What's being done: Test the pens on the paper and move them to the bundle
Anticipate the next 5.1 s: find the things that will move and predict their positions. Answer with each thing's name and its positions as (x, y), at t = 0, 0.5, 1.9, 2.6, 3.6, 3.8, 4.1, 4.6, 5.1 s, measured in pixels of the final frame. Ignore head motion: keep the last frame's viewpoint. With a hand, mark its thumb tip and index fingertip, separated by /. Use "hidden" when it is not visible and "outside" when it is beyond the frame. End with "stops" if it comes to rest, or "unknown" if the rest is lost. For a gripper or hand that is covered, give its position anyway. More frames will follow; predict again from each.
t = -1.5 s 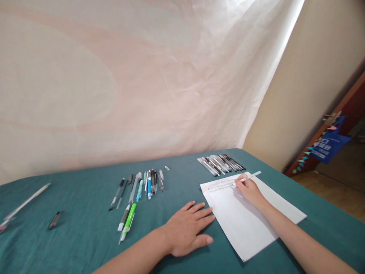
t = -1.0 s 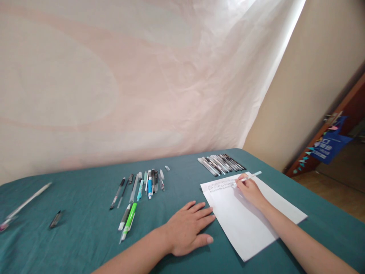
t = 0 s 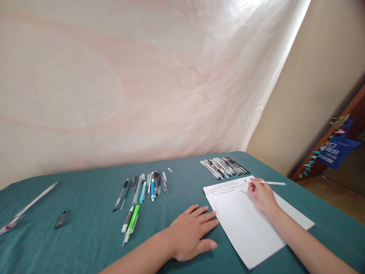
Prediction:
white pen with mint end: (266, 183) (239, 186) (207, 188) (205, 191) (207, 193) (202, 189) (197, 191) (207, 170) (205, 170)
small clear pen cap: (170, 170) (170, 170) (186, 192) (190, 195) (190, 194) (186, 191) (183, 190) (197, 166) (198, 164)
left hand: (217, 247)/(222, 222) (189, 200)/(194, 192) (186, 196)/(191, 193) (188, 199)/(193, 195) (188, 197)/(194, 195) (185, 194)/(191, 191) (184, 192)/(187, 189) (183, 190)/(181, 183) (184, 192)/(185, 188)
right hand: (249, 179)/(251, 183) (228, 188)/(226, 189) (210, 186)/(204, 187) (206, 190)/(200, 189) (204, 193)/(198, 192) (210, 187)/(204, 187) (211, 191)/(208, 192) (215, 175)/(215, 177) (212, 176)/(215, 177)

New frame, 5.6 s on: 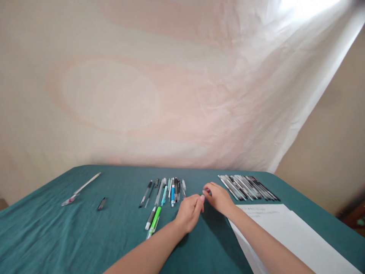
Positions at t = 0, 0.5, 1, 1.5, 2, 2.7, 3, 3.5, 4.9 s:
clear retractable pen barrel: hidden hidden (185, 188) (191, 188) (200, 195) (212, 201) (213, 211) (212, 208) (204, 202)
gray pen grip section: hidden hidden hidden hidden (196, 188) (206, 195) stops
black ink refill: hidden hidden hidden hidden hidden hidden hidden (190, 195) (189, 181)
left hand: (203, 198)/(203, 213) (204, 205)/(205, 220) (204, 203)/(207, 215) (218, 218)/(220, 216) (203, 203)/(200, 205) (183, 191)/(183, 190) (184, 194)/(184, 192) (184, 200)/(186, 198) (194, 184)/(195, 189)
right hand: (205, 191)/(204, 190) (182, 187)/(177, 181) (184, 189)/(181, 185) (189, 188)/(187, 183) (199, 196)/(195, 192) (208, 200)/(205, 192) (211, 197)/(208, 193) (209, 199)/(208, 195) (203, 205)/(203, 204)

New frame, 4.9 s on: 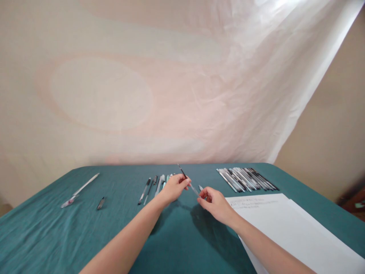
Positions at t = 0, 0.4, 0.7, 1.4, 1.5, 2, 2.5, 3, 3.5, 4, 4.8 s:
black ink refill: (185, 177) (195, 184) (196, 184) (195, 184) (195, 184) (195, 184) (195, 184) (194, 185) (193, 186) stops
left hand: (190, 180)/(191, 184) (190, 179)/(195, 179) (177, 180)/(180, 179) (188, 187)/(186, 185) (184, 184)/(185, 183) (182, 189)/(185, 186) (186, 194)/(189, 193) (187, 179)/(185, 175) (184, 176)/(182, 171) (183, 174)/(183, 172) (187, 176)/(187, 176)

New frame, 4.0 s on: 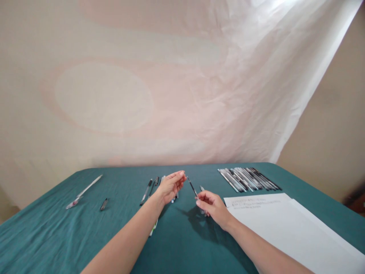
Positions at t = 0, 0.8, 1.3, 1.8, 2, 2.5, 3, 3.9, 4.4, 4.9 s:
gray pen grip section: (202, 189) (202, 189) (202, 189) (202, 189) (202, 189) (204, 185) (206, 183) (219, 171) (213, 177) (209, 183)
black ink refill: (193, 187) (193, 188) (193, 188) (194, 184) (195, 184) (202, 185) (206, 188) (206, 188) (206, 189) hidden
left hand: (184, 174)/(184, 173) (187, 177)/(187, 176) (190, 180)/(190, 181) (197, 187)/(197, 183) (199, 191)/(199, 190) (207, 194)/(209, 193) (207, 197)/(211, 195) (206, 197)/(209, 196) (207, 198)/(210, 196) (206, 196)/(211, 199)
right hand: (198, 202)/(197, 201) (198, 202)/(197, 201) (198, 202)/(198, 201) (198, 200)/(198, 199) (199, 199)/(197, 198) (208, 192)/(207, 193) (209, 189)/(206, 186) (218, 174)/(215, 170) (213, 179)/(210, 177) (208, 188)/(207, 187)

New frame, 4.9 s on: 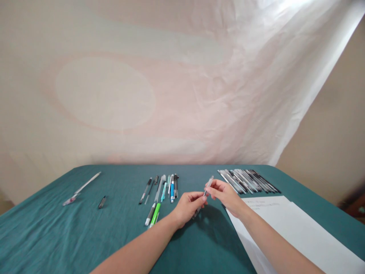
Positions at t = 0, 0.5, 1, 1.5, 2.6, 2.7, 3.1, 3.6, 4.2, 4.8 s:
clear retractable pen barrel: (199, 207) (199, 207) (199, 204) (201, 201) (202, 200) (202, 200) (202, 200) (202, 200) (200, 204) (198, 208)
gray pen grip section: (209, 183) (210, 186) (209, 188) (209, 191) (209, 192) (209, 191) stops
right hand: (208, 188)/(207, 187) (207, 192)/(208, 193) (215, 183)/(208, 180) (212, 184)/(215, 191) (214, 185)/(210, 187) (215, 185)/(208, 184) (215, 185)/(209, 185) (215, 186)/(208, 187) (213, 184)/(206, 183) (212, 183)/(206, 185)

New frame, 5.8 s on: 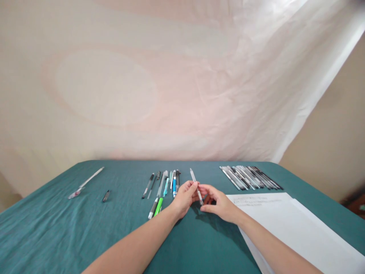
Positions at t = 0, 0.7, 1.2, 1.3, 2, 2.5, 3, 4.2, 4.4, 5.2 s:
clear retractable pen barrel: (200, 196) (200, 196) (202, 199) (204, 204) (280, 187) (297, 199) stops
gray pen grip section: (193, 176) (193, 176) (196, 177) (202, 180) (261, 186) (270, 199) (271, 201) stops
left hand: (199, 183)/(199, 186) (200, 184)/(198, 187) (201, 185)/(201, 189) (205, 188)/(205, 192) (238, 252)/(245, 229) (243, 263)/(248, 234) (243, 263)/(248, 234) unknown
right hand: (202, 210)/(198, 187) (202, 209)/(199, 190) (207, 196)/(201, 183) (209, 195)/(200, 184) (260, 189)/(256, 189) (271, 198)/(271, 202) (271, 197)/(274, 204) stops

